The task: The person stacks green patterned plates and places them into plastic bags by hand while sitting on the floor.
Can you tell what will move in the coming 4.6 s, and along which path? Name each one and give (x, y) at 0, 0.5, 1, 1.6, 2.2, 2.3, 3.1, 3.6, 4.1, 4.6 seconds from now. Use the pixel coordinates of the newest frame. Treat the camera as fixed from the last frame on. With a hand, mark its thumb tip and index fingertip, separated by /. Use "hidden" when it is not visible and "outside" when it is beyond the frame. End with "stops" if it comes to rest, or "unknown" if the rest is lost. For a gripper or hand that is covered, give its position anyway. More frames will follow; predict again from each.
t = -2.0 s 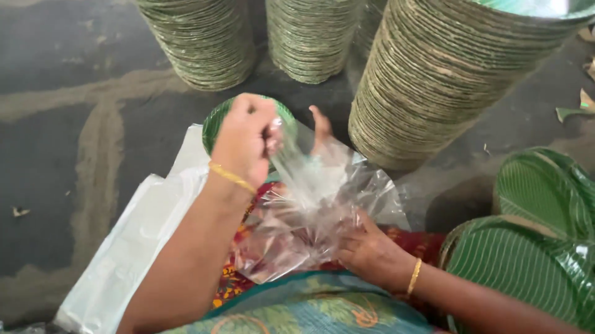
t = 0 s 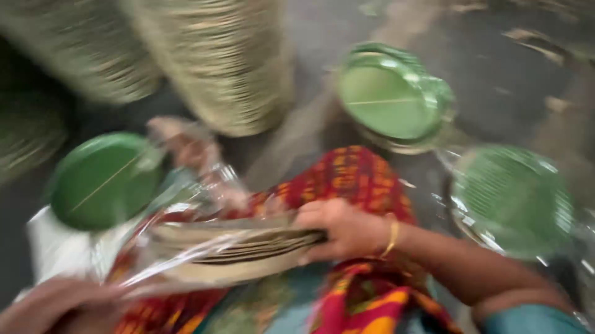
clear plastic bag: (218, 250) (519, 175) (509, 197) stops
stack of green leaf-pattern plates: (237, 249) (533, 174) (519, 200) stops
clear plastic bag: (191, 176) hidden hidden (179, 214) (145, 228) (134, 225) (126, 229) stops
small stack of green leaf-pattern plates: (105, 181) (105, 181) (105, 181) (105, 181) (105, 181) (105, 181) (105, 181) (130, 192) (14, 206) (253, 203)
right hand: (308, 259)/(294, 224) (468, 206)/(470, 201) (432, 193)/(445, 175) (239, 0)/outside (231, 3)/outside (237, 33)/(232, 23) (373, 169)/(378, 163) (398, 179)/(395, 169) (310, 192)/(304, 178) (255, 244)/(246, 233)

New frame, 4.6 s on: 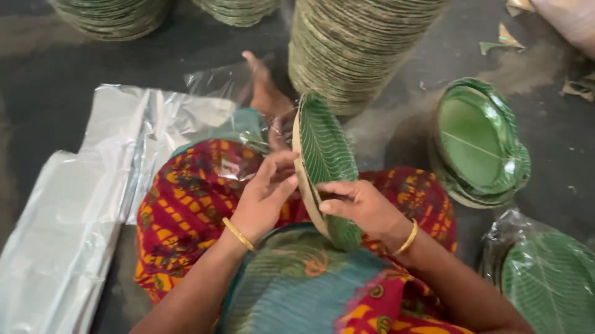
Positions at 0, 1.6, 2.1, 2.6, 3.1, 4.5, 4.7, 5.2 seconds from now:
small stack of green leaf-pattern plates: (327, 170) (134, 118) (142, 97) (120, 99) (230, 155) (311, 182) (308, 187) (309, 179)
green plate with brown underside: hidden (451, 161) (422, 159) (392, 156) (361, 154) hidden hidden hidden
left hand: (294, 179)/(297, 156) (185, 197)/(181, 178) (133, 268)/(128, 252) (156, 151)/(168, 139) (168, 189)/(163, 173) (268, 203)/(257, 174) (270, 206)/(257, 177) (272, 196)/(258, 170)
right hand: (321, 209)/(312, 193) (535, 184)/(540, 168) unknown

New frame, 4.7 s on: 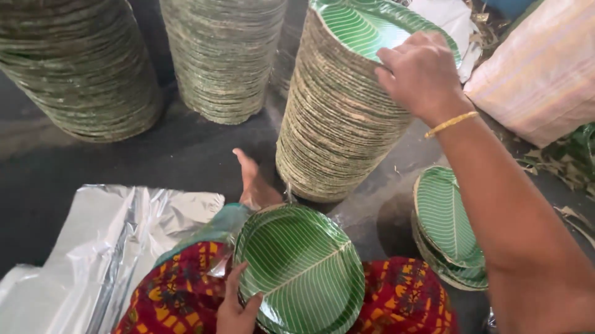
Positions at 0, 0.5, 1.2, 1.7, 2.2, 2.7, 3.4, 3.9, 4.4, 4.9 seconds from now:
small stack of green leaf-pattern plates: (298, 269) (299, 263) hidden hidden hidden hidden (432, 301) (432, 301) (432, 301) hidden
few green leaf-pattern plates: (383, 32) (390, 51) (423, 272) (445, 292) (467, 306) (463, 304) (354, 171) (264, 146) (335, 191) (425, 276)
green plate with tan edge: hidden hidden hidden hidden hidden hidden (433, 299) (432, 290) (481, 293) (513, 312)
left hand: (259, 296)/(244, 264) (262, 286)/(245, 258) (346, 276)/(329, 228) (359, 286)/(355, 238) (372, 295)/(373, 245) (370, 294)/(368, 245) (281, 242)/(284, 210) (190, 231)/(188, 222) (259, 240)/(267, 213) (355, 257)/(342, 242)
right hand: (379, 69)/(384, 60) (392, 122)/(397, 102) outside/(367, 319) outside/(375, 319) (417, 277)/(430, 247) (480, 272)/(497, 259) (543, 267)/(533, 258) (480, 278)/(491, 267) (547, 303)/(559, 303) outside

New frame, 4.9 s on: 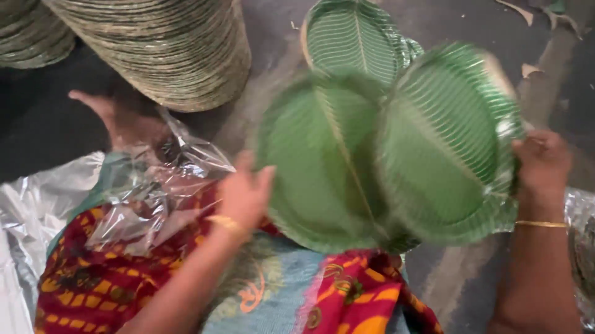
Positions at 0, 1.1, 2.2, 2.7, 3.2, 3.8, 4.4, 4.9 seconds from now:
clear plastic bag: (158, 190) (158, 190) (163, 182) (163, 182) (155, 201) (94, 240) (88, 290) (126, 293)
small stack of green leaf-pattern plates: hidden (373, 172) (354, 165) (351, 167) (348, 173) (346, 178) (328, 188) (328, 188)
green plate with tan edge: (448, 144) (368, 172) (349, 167) (346, 168) (344, 172) (344, 177) (327, 186) (327, 186)
left hand: (267, 173)/(252, 162) (326, 169)/(317, 147) (145, 229)/(131, 220) (146, 219)/(127, 208) (39, 250)/(49, 245) (186, 206)/(178, 199) (180, 263)/(154, 229) (183, 253)/(187, 245)
right hand: (511, 148)/(522, 145) (343, 218)/(334, 179) (322, 217)/(308, 190) (319, 215)/(304, 192) (320, 217)/(305, 194) (323, 216)/(309, 195) (209, 226)/(204, 221) (211, 225)/(206, 221)

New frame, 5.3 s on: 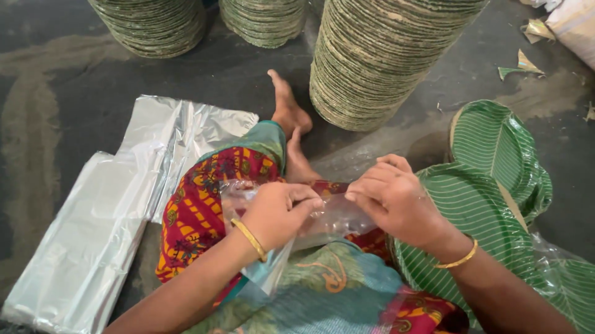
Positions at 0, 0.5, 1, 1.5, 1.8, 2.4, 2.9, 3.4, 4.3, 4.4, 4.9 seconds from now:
clear plastic bag: (293, 223) (273, 231) (265, 165) (332, 130) (395, 154) (367, 210) (315, 232) outside (592, 328) (589, 327) (568, 321)
small stack of green leaf-pattern plates: (460, 237) (460, 237) (460, 237) (460, 237) (460, 237) (399, 195) (374, 246) outside outside outside outside
green plate with tan edge: (463, 234) (463, 234) (463, 234) (463, 234) (463, 234) (400, 195) (541, 275) outside hidden hidden hidden
few green leaf-pattern plates: hidden hidden hidden hidden hidden hidden hidden hidden outside outside (420, 62)
left hand: (320, 207)/(316, 210) (308, 203)/(304, 196) (256, 90)/(247, 93) (248, 154)/(257, 125) (344, 198)/(366, 184) (272, 226)/(276, 212) (245, 222)/(255, 208) (227, 167)/(232, 169) (267, 227)/(267, 226) (259, 228)/(259, 227) (289, 209)/(291, 187)
right hand: (353, 200)/(351, 197) (321, 214)/(318, 196) (312, 233)/(311, 206) (400, 139)/(412, 121) (450, 165)/(462, 155) (450, 300)/(446, 270) (372, 272)/(374, 231) (550, 318)/(550, 321) (438, 19)/(440, 15) (428, 10)/(431, 7) (362, 172)/(361, 154)

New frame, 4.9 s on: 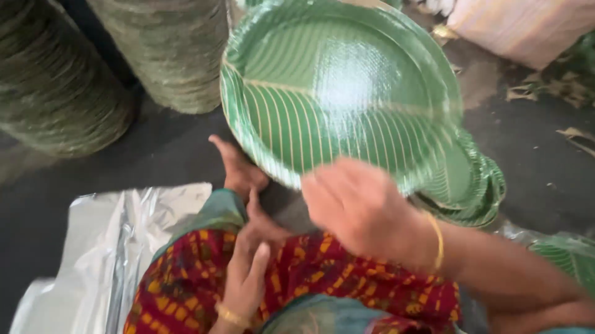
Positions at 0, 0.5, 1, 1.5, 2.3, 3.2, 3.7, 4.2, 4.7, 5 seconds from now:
green leaf-pattern plate: (456, 172) (456, 172) (456, 172) (456, 172) (454, 153) (347, 210) (421, 165) (461, 181) stops
few green leaf-pattern plates: (341, 93) (330, 215) (330, 218) (329, 218) (277, 243) (324, 216) (316, 211) (285, 234) (289, 242) (288, 243)
left hand: (262, 246)/(260, 223) (300, 235)/(295, 200) (305, 235)/(301, 202) (309, 232)/(292, 197) (228, 263)/(210, 234) (310, 243)/(301, 208) (272, 244)/(266, 213) (242, 264)/(232, 241) (249, 277)/(237, 251) (249, 277)/(236, 251)
right hand: (316, 203)/(309, 188) (320, 249)/(309, 235) (324, 248)/(315, 231) (314, 235)/(306, 215) (423, 196)/(428, 191) (338, 249)/(327, 238) (468, 180)/(465, 163) (411, 129)/(413, 113) (342, 45)/(336, 35) (356, 29)/(355, 18)

